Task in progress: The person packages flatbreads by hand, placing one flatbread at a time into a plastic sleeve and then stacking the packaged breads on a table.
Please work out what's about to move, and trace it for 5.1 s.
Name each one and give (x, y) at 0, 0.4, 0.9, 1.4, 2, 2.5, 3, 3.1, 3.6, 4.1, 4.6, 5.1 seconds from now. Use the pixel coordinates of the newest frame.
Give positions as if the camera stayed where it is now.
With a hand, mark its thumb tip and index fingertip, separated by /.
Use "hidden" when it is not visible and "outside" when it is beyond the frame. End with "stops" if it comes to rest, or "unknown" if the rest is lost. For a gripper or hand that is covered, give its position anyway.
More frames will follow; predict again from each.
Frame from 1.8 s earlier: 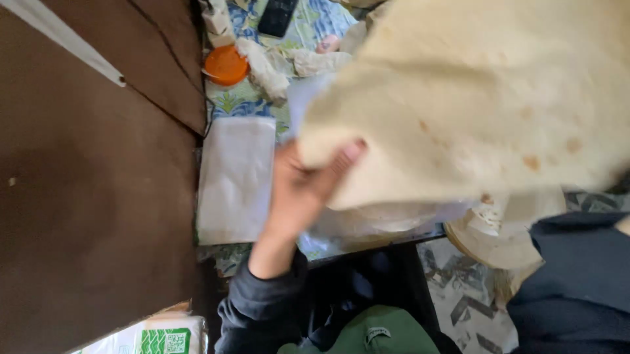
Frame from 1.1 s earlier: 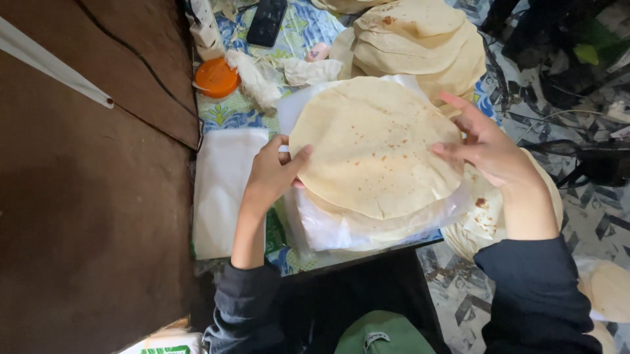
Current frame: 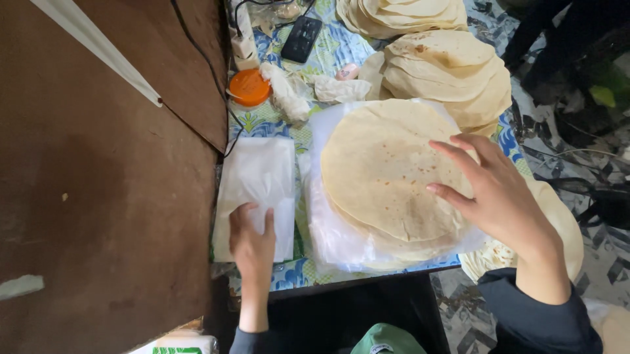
clear plastic sleeve: (256, 197) (258, 199) (253, 199) (250, 198) (256, 194) (412, 149) (400, 165) (423, 169) (438, 135) (402, 153) (401, 174) (405, 181)
left hand: (269, 213)/(254, 208) (260, 233)/(234, 213) (259, 226)/(257, 221) (276, 225)/(246, 203) (280, 229)/(273, 212) (255, 220)/(246, 206) (326, 168)/(319, 152) (335, 160)/(324, 139) (341, 141)/(345, 127) (292, 132)/(332, 125) (340, 201)/(336, 192) (338, 211)/(322, 196)
right hand: (429, 190)/(433, 143) (320, 256)/(306, 229) (283, 240)/(273, 218) (274, 226)/(271, 200) (283, 225)/(268, 211) (493, 165)/(486, 155) (466, 155)/(456, 152) (493, 168)/(484, 165) (523, 137)/(526, 102) (463, 158)/(467, 108) (479, 184)/(491, 134) (492, 207)/(488, 177)

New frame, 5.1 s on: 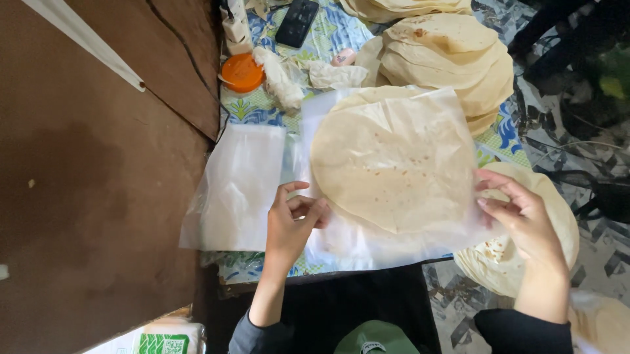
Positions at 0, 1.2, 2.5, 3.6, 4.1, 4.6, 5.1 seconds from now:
clear plastic sleeve: (394, 175) (397, 167) (393, 169) (359, 235) stops
round flatbread with brown spots: (507, 236) (507, 236) (507, 236) (569, 216) (542, 190) (468, 119) (407, 161)
left hand: (324, 203)/(309, 187) (325, 164)/(309, 155) (378, 181)/(326, 131) (365, 182)/(342, 153) (379, 179)/(364, 139) (351, 165)/(351, 150) (335, 150)/(332, 143)
right hand: (482, 205)/(480, 174) (454, 112)/(457, 104) (434, 145)/(436, 112) (602, 211)/(592, 202) unknown

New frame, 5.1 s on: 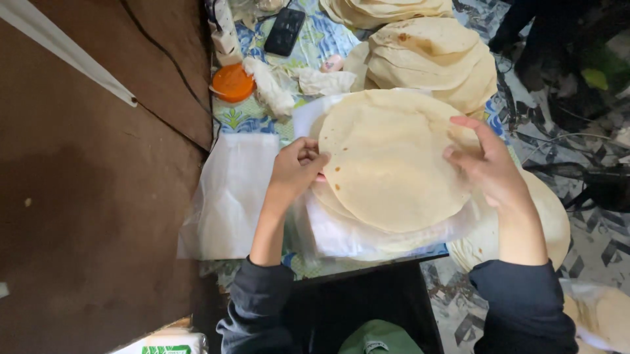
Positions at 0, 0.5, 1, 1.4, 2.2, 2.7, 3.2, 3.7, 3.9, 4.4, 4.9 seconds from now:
round flatbread with brown spots: (397, 160) (383, 163) stops
clear plastic sleeve: (231, 199) (231, 199) (232, 195) (292, 161) (390, 138) (383, 149) (383, 150) (388, 163) stops
left hand: (327, 154)/(323, 148) (310, 163)/(297, 160) (259, 205)/(255, 194) (331, 224)/(326, 212) (327, 125)/(287, 107) (312, 129)/(284, 124) (310, 136)/(277, 115) (318, 204)/(290, 165) (321, 223)/(294, 185) (358, 149)/(320, 112) (390, 161)/(338, 111)
right hand: (447, 154)/(453, 123) (430, 166)/(437, 135) (400, 180)/(395, 146) (373, 236)/(353, 180) (467, 113)/(475, 84) (470, 101)/(466, 93) (461, 154)/(454, 130) (465, 189)/(454, 166) (464, 196)/(453, 171) (412, 127)/(419, 93) (461, 158)/(461, 145)

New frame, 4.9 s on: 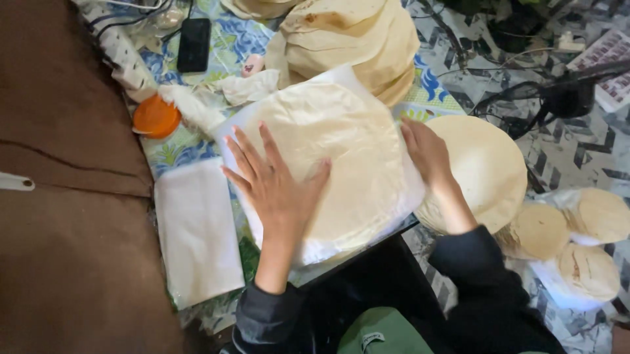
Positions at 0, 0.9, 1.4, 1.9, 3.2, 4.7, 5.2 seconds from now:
round pale flatbread: (472, 172) (472, 172) (466, 182) (472, 181) (467, 184) (468, 181) (503, 177)
left hand: (327, 160)/(260, 124) (425, 249)/(418, 218) (426, 271)/(424, 250) (417, 279)/(415, 259) (428, 208)/(427, 184) (438, 189)/(444, 174) (443, 214)/(433, 181)
right hand: (404, 134)/(403, 119) (428, 178)/(432, 164) (504, 146)/(503, 144) (514, 147)/(515, 144) (432, 174)/(447, 147) (440, 184)/(448, 167) (543, 166)/(530, 167)

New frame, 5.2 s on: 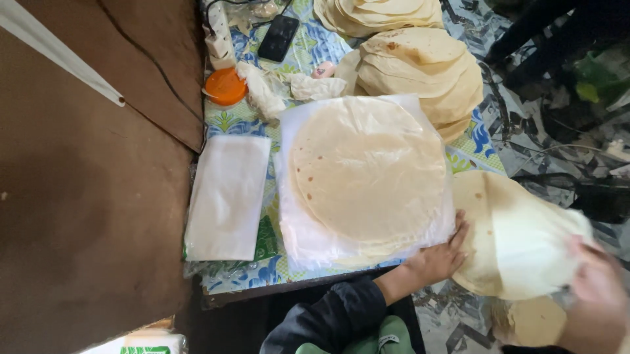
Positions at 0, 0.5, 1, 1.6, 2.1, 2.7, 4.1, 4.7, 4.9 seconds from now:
round pale flatbread: (532, 241) (511, 233) (468, 214) (365, 170) (368, 169) (363, 170) stops
clear plastic sleeve: (227, 198) (227, 198) (227, 198) (227, 198) (227, 198) (228, 189) (358, 164) (359, 161) (411, 146)
left hand: (464, 256)/(463, 222) (521, 299)/(508, 238) (360, 212)/(362, 204) (303, 169)/(288, 168) (240, 205)/(215, 196) (243, 212)/(225, 197) (218, 217)/(221, 204) (307, 163)/(299, 141) (308, 158)/(315, 126)

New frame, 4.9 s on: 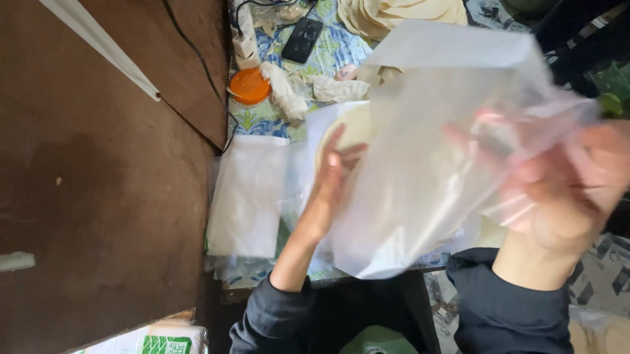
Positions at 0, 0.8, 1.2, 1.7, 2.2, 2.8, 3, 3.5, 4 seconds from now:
clear plastic sleeve: (443, 148) (400, 159) (398, 166) (394, 172) (397, 178) stops
round pale flatbread: (491, 242) (491, 242) (491, 242) (491, 242) (491, 242) (511, 245) (514, 245) stops
left hand: (336, 157)/(341, 127) (347, 148)/(297, 108) (332, 208)/(305, 162) (336, 205)/(328, 188) (403, 201)/(349, 145) stops
right hand: (522, 167)/(573, 123) (475, 170)/(474, 138) (476, 208)/(471, 172) (472, 194)/(473, 161) (457, 171)/(471, 152) (557, 214)/(559, 215) (560, 221)/(560, 217) (578, 236)/(582, 235) (577, 239)/(586, 243)

